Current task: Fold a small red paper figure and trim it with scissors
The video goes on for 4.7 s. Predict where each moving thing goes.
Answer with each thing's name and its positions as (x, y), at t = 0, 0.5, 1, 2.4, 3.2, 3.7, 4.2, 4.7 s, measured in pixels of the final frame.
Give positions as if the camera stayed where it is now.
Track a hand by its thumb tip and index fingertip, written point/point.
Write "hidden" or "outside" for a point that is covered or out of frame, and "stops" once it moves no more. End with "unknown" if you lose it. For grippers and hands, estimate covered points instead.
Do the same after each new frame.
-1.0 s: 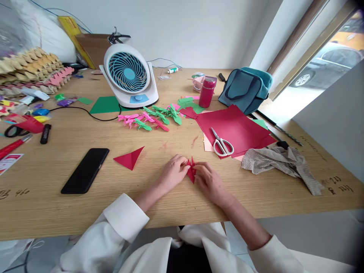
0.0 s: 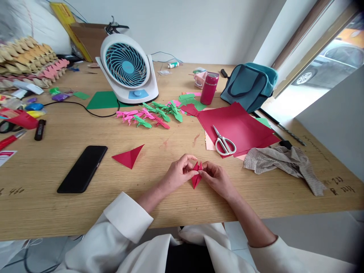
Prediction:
left hand: (198, 172)/(197, 162) (199, 175)/(199, 163) (199, 173)/(197, 174) (202, 178)/(195, 177) (197, 175)/(196, 177) (198, 177)/(192, 179) (199, 177)/(190, 180) (200, 173)/(195, 174)
right hand: (198, 171)/(198, 173) (198, 171)/(198, 174) (204, 166)/(207, 171) (199, 173)/(204, 177) (199, 172)/(201, 176) (200, 172)/(203, 175) (199, 173)/(203, 177) (201, 169)/(204, 174)

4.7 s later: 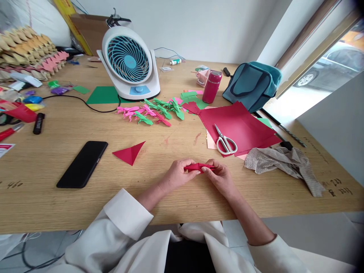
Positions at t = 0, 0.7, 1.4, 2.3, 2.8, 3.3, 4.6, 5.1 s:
small red folded paper figure: (198, 167) (197, 168) (197, 169) (197, 175) (197, 169) (192, 166) (190, 170) (190, 170)
left hand: (200, 171)/(195, 172) (194, 165)/(195, 164) (189, 166)/(194, 166) (199, 172)/(198, 169) (199, 169)/(196, 167) (195, 165)/(191, 168) (191, 167)/(187, 168) (192, 167)/(187, 168)
right hand: (203, 168)/(205, 172) (202, 168)/(201, 165) (204, 167)/(202, 164) (201, 168)/(204, 162) (201, 169)/(202, 160) (204, 167)/(201, 163) (200, 178)/(188, 175) (201, 179)/(190, 177)

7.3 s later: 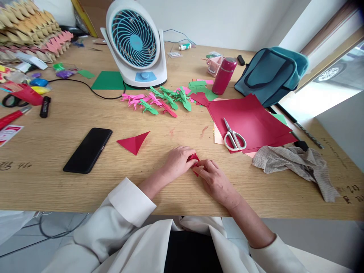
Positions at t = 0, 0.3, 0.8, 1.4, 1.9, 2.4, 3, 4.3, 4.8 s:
left hand: (196, 161)/(193, 161) (196, 161)/(193, 161) (196, 161)/(193, 161) (195, 160)/(193, 161) (195, 161)/(192, 160) (192, 160)/(200, 156) (190, 184)/(198, 161) (193, 180)/(198, 161) (187, 170)/(195, 159)
right hand: (204, 174)/(190, 171) (204, 175)/(193, 176) (205, 176)/(195, 177) (204, 176)/(191, 173) (210, 174)/(202, 178) (205, 172)/(195, 170) (218, 170)/(208, 162) (207, 179)/(213, 164) (208, 177)/(212, 164)

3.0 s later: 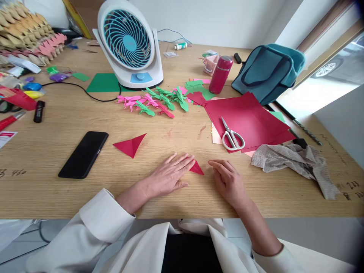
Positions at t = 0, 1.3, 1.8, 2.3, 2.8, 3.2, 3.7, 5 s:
left hand: (189, 185)/(196, 162) (191, 182)/(196, 162) (185, 171)/(193, 160) (186, 173)/(195, 164) (189, 167)/(192, 166) (186, 166)/(188, 166) (181, 168)/(184, 168) (186, 170)/(187, 173)
right hand: (216, 171)/(206, 163) (206, 180)/(211, 165) (206, 178)/(210, 165) (207, 180)/(204, 167) (199, 173)/(195, 166) (193, 168)/(192, 169) (194, 174)/(190, 171) (192, 174)/(191, 176)

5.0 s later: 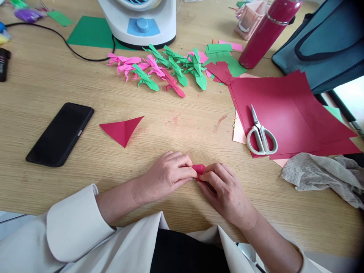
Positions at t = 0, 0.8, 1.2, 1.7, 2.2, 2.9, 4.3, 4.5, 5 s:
left hand: (193, 175)/(194, 178) (190, 173)/(190, 176) (187, 170)/(186, 174) (185, 170)/(184, 174) (185, 168)/(183, 173) (186, 170)/(184, 173) (190, 194)/(200, 173) (191, 196)/(199, 173) (190, 201)/(199, 174)
right hand: (201, 181)/(199, 183) (202, 179)/(201, 183) (202, 178)/(202, 184) (200, 173)/(202, 181) (202, 173)/(202, 181) (201, 172)/(202, 181) (207, 177)/(202, 179) stops

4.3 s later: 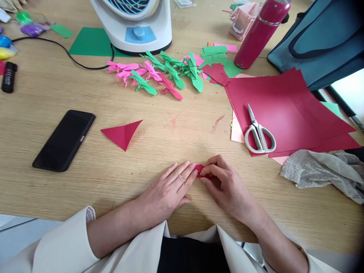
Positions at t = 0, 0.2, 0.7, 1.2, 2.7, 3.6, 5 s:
left hand: (190, 194)/(199, 173) (191, 197)/(198, 173) (190, 202)/(198, 175) (191, 203)/(198, 175) (194, 204)/(196, 173) (194, 202)/(199, 172) (191, 198)/(202, 176)
right hand: (206, 177)/(201, 179) (204, 177)/(201, 179) (205, 177)/(202, 181) (204, 176)/(201, 180) (208, 194)/(198, 177) (207, 191)/(196, 177) (212, 190)/(198, 179)

